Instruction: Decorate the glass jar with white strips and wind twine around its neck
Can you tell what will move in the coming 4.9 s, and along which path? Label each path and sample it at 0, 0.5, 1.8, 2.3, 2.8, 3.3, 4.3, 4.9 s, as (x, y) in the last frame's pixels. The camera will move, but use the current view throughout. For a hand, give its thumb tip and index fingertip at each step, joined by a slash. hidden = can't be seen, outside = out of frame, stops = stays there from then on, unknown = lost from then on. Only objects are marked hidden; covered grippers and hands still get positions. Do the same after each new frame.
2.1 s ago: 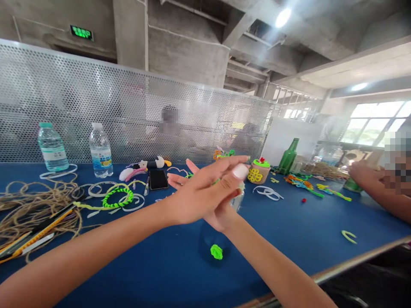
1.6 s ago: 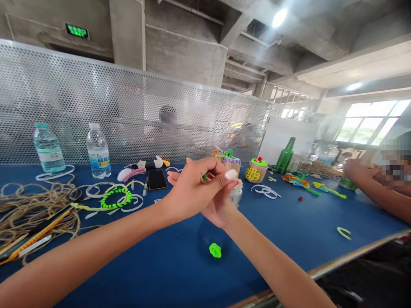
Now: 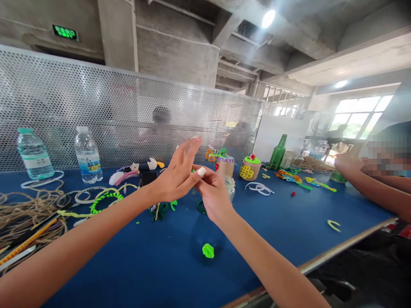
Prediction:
small green fuzzy tape scrap: (193, 172) hidden (194, 164) (193, 169) (189, 177) (189, 174) hidden (188, 162)
left hand: (203, 171)/(204, 138) (201, 167)/(211, 148) (187, 158)/(188, 159) (189, 167)/(201, 149) (190, 173)/(196, 166) (193, 173)/(195, 168) (194, 171)/(201, 164) (191, 163)/(205, 155)
right hand: (188, 174)/(187, 166) (190, 172)/(189, 168) (194, 168)/(199, 168) (195, 170)/(190, 171) (192, 173)/(186, 179) (189, 173)/(188, 182) (196, 165)/(195, 167) (193, 169)/(191, 169)

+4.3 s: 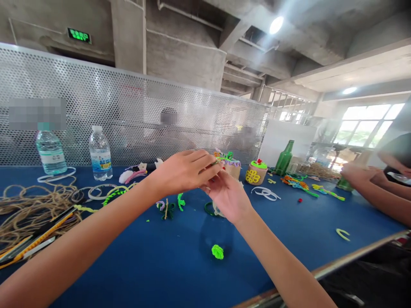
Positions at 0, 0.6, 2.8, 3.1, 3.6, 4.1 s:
clear glass jar: (223, 201) (223, 201) (198, 220) (171, 232) (159, 237) (158, 244)
left hand: (212, 172)/(218, 166) (209, 166)/(222, 158) (192, 199)/(199, 210) (162, 216)/(170, 225) (134, 235)/(136, 240) (139, 254)/(141, 234)
right hand: (214, 168)/(212, 169) (212, 171)/(208, 171) (330, 210)/(301, 206) (177, 234)/(174, 232) (176, 202)/(177, 215) (193, 182)/(189, 181)

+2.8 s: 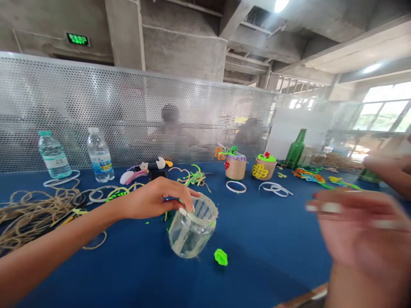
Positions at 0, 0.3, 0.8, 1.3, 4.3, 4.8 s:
clear glass jar: (193, 226) (161, 241) (147, 246) (144, 254) stops
left hand: (184, 203)/(193, 215) (148, 224)/(157, 236) (117, 246)/(118, 254) (120, 271)/(122, 247) (134, 254)/(148, 263) (134, 257)/(149, 263)
right hand: (363, 219)/(320, 212) (164, 246)/(162, 244) (160, 210)/(163, 225) (181, 184)/(178, 183) unknown

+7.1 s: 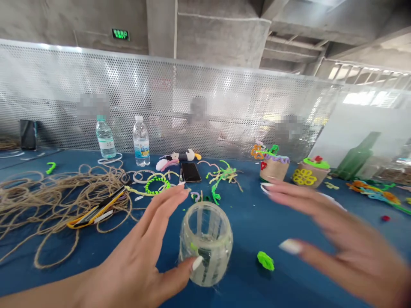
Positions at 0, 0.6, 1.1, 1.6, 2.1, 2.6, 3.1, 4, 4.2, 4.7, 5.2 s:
clear glass jar: (206, 245) (202, 238) (207, 238) (211, 241) (215, 244) (224, 248) (222, 252) (215, 241) stops
translucent tape strip with green tip: hidden hidden hidden hidden hidden hidden hidden hidden hidden (182, 243) (178, 251)
left hand: (187, 248)/(187, 194) (186, 230)/(197, 217) (192, 224)/(191, 237) (196, 226)/(203, 234) (201, 229)/(220, 219) (210, 227)/(224, 223) (196, 236)/(215, 212) (197, 234)/(200, 239) (186, 249)/(195, 247) (173, 263)/(180, 258) (164, 274)/(173, 267)
right hand: (263, 246)/(250, 200) (199, 274)/(218, 258) (204, 260)/(210, 255) (212, 262)/(229, 269) (218, 268)/(238, 275) (221, 266)/(238, 282) (225, 273)/(242, 287) (235, 264)/(245, 267) (235, 267)/(245, 270) (234, 264)/(250, 266) (238, 263)/(252, 261)

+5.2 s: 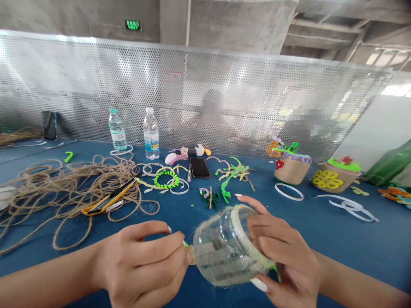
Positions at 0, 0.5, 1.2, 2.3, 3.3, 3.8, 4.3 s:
clear glass jar: (228, 247) (232, 247) (233, 246) (235, 245) (233, 242) stops
translucent tape strip with green tip: (189, 252) (185, 255) (184, 256) (169, 262) (165, 253) (163, 248) hidden
left hand: (175, 276)/(183, 267) (162, 286)/(175, 274) outside/(164, 283) outside/(136, 284) unknown
right hand: (256, 273)/(275, 274) (258, 270)/(263, 269) (260, 268)/(257, 262) (273, 262)/(248, 247) unknown

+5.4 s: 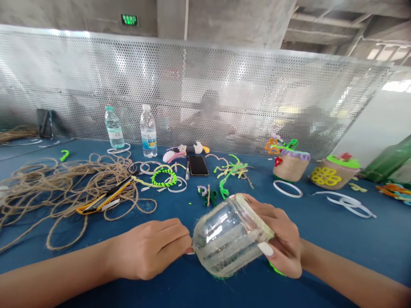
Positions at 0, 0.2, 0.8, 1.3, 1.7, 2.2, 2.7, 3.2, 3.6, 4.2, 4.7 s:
clear glass jar: (231, 236) (230, 236) (229, 224) (231, 220) (233, 220) (233, 223) (232, 225) (232, 227) (231, 227) (223, 222) (226, 224)
translucent tape strip with green tip: (191, 251) (191, 249) (166, 218) hidden hidden hidden hidden hidden hidden hidden hidden
small crumpled whitish tape strip: hidden hidden hidden hidden (202, 216) (198, 235) (178, 208) (192, 233) (181, 233) (184, 268) (177, 272)
left hand: (186, 246)/(184, 254) (187, 246)/(186, 253) (181, 253)/(178, 205) (196, 221)/(194, 212) (200, 217)/(197, 213) (190, 228)/(188, 244) (198, 238)/(186, 209) (192, 231)/(192, 232) (183, 228)/(175, 229) (183, 245)/(184, 262) (181, 249)/(192, 258)
right hand: (258, 245)/(256, 246) (262, 243)/(261, 246) (253, 200)/(256, 225) (249, 196)/(251, 216) (250, 195)/(251, 216) (251, 199)/(254, 222) (252, 199)/(258, 224) (253, 200)/(257, 226) (251, 202)/(254, 226) (231, 204)/(237, 204) (239, 210)/(236, 207)

